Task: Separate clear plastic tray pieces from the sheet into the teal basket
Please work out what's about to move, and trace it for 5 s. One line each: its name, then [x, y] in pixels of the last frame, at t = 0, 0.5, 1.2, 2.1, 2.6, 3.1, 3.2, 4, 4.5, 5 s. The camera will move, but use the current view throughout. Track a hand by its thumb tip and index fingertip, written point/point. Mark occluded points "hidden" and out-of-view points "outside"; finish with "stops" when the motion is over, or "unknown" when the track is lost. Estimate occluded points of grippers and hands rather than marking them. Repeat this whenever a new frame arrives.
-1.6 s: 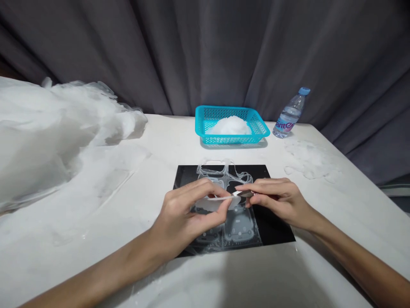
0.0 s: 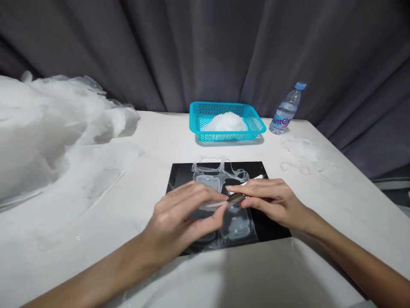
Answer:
pink thread snips: [238, 198] [240, 196] [238, 198] [247, 214] [266, 161] [264, 153] [264, 153] [262, 157] [265, 160] [265, 160]
clear plastic tray piece: [212, 205] [212, 203] [213, 204] [219, 203] [220, 204] [217, 202] [217, 206] [225, 185] [230, 185] [236, 195]
left hand: [226, 206]/[227, 205] [226, 204]/[227, 204] [226, 206]/[230, 204] [224, 201]/[226, 204] [225, 202]/[227, 204] [223, 199]/[228, 195] [223, 198]/[229, 193] [222, 177]/[215, 182] [227, 188]/[223, 176] [230, 196]/[228, 184]
right hand: [242, 204]/[226, 190] [244, 202]/[230, 185] [244, 203]/[227, 189] [241, 207]/[228, 197] [255, 162]/[258, 173] [264, 155]/[263, 154] [263, 155]/[261, 154] [261, 155]/[257, 154] [236, 181]/[230, 169] [234, 191]/[222, 184]

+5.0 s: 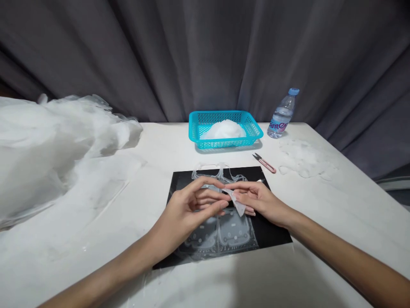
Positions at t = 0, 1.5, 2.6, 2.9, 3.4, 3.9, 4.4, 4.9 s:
white craft knife: [258, 182] [247, 192] [234, 215] [234, 216] [234, 218] [238, 220] [240, 216] [242, 218]
left hand: [227, 203]/[226, 191] [212, 230]/[212, 203] [209, 231]/[211, 202] [210, 231]/[212, 202] stops
right hand: [233, 197]/[221, 191] [259, 197]/[268, 196] [216, 220]/[215, 219] [217, 219]/[215, 220] [217, 220]/[213, 222] [224, 218]/[218, 222] stops

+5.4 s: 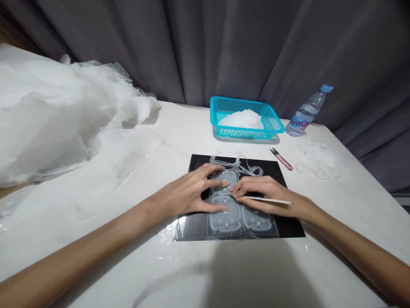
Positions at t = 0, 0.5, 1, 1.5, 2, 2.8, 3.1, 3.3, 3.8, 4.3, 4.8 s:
white craft knife: [263, 199] [259, 221] [277, 143] [280, 177] [245, 173] [264, 163] [263, 187] [268, 194] [269, 196] [258, 192] [260, 192]
clear plastic tray piece: [224, 181] [222, 184] [241, 151] [220, 180] [220, 191] [223, 181] [229, 178] [230, 178] [230, 179] [227, 178] [228, 176]
left hand: [225, 211]/[229, 185] [226, 211]/[233, 174] [228, 210]/[229, 163] [232, 170]/[231, 181] [230, 177]/[226, 189] [225, 171]/[226, 180] [223, 172]/[230, 177] [225, 179]/[233, 178] [230, 175]/[234, 174] [231, 173]/[238, 168] [231, 167]/[230, 178]
right hand: [241, 202]/[238, 204] [233, 203]/[223, 197] [249, 139]/[248, 145] [243, 177]/[229, 176] [223, 174]/[225, 179] [239, 157]/[237, 160] [239, 179]/[242, 180] [246, 180]/[245, 181] [250, 174]/[239, 170] [244, 180]/[232, 175] [244, 177]/[240, 180]

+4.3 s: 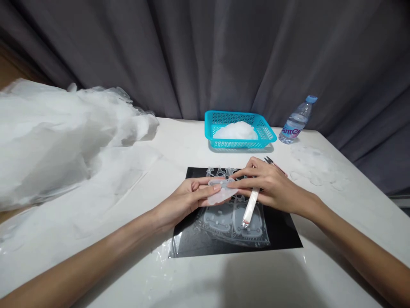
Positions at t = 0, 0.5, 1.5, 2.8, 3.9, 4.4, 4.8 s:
white craft knife: [252, 204] [253, 203] [260, 190] [259, 190] hidden hidden [263, 162]
clear plastic tray piece: [222, 191] [223, 189] [225, 190] [231, 191] [243, 183] [242, 182] [249, 161]
clear plastic tray sheet: [233, 209] [233, 209] [233, 209] [233, 209] [234, 206] [230, 200] [231, 193]
left hand: [225, 186]/[232, 180] [224, 180]/[226, 190] [223, 181]/[224, 189] [226, 185]/[224, 190] [229, 221]/[227, 199] [231, 212]/[220, 195] [238, 227]/[248, 215]
right hand: [238, 192]/[226, 187] [237, 190]/[234, 192] [239, 188]/[231, 180] [238, 186]/[235, 182] [248, 174]/[248, 172] [247, 169]/[246, 168] [247, 153]/[248, 154]

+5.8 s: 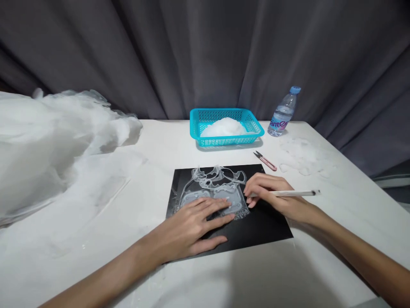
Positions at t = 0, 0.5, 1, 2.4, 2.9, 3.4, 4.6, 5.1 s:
white craft knife: [288, 193] [271, 212] [269, 215] [272, 228] [269, 156] [271, 192] [241, 183] [252, 215]
clear plastic tray piece: [229, 200] [229, 198] [229, 198] [227, 200] [234, 159] [219, 188] [217, 215] [215, 205]
left hand: [224, 239]/[237, 217] [227, 240]/[240, 215] [228, 240]/[240, 218] [225, 237]/[238, 216] [224, 240]/[237, 216] [205, 173]/[220, 186] [221, 211]/[225, 210] [217, 203]/[219, 200]
right hand: [254, 192]/[248, 201] [244, 215]/[243, 217] [244, 218]/[240, 221] [239, 218]/[231, 209] [246, 149]/[248, 160] [231, 192]/[225, 197] [237, 174]/[236, 178] [227, 205]/[226, 205]

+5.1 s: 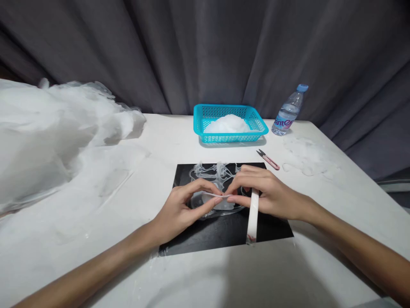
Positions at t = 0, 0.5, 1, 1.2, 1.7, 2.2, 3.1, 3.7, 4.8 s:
white craft knife: [254, 212] [253, 210] [229, 118] [255, 136] [243, 206] [245, 214] [244, 222] [250, 221] [236, 229]
clear plastic tray sheet: [217, 185] [217, 185] [216, 193] [215, 195] [211, 189] stops
left hand: [218, 199]/[220, 196] [217, 193]/[219, 193] [207, 219]/[207, 204] [196, 220]/[202, 214] [199, 245]/[218, 217] [201, 255]/[218, 219] unknown
right hand: [229, 201]/[227, 201] [230, 198]/[223, 192] [226, 103]/[227, 108] [243, 118]/[231, 131] [218, 210]/[217, 209] [225, 217]/[217, 219] [222, 220]/[214, 222] [229, 221]/[220, 221] [212, 211]/[204, 200]

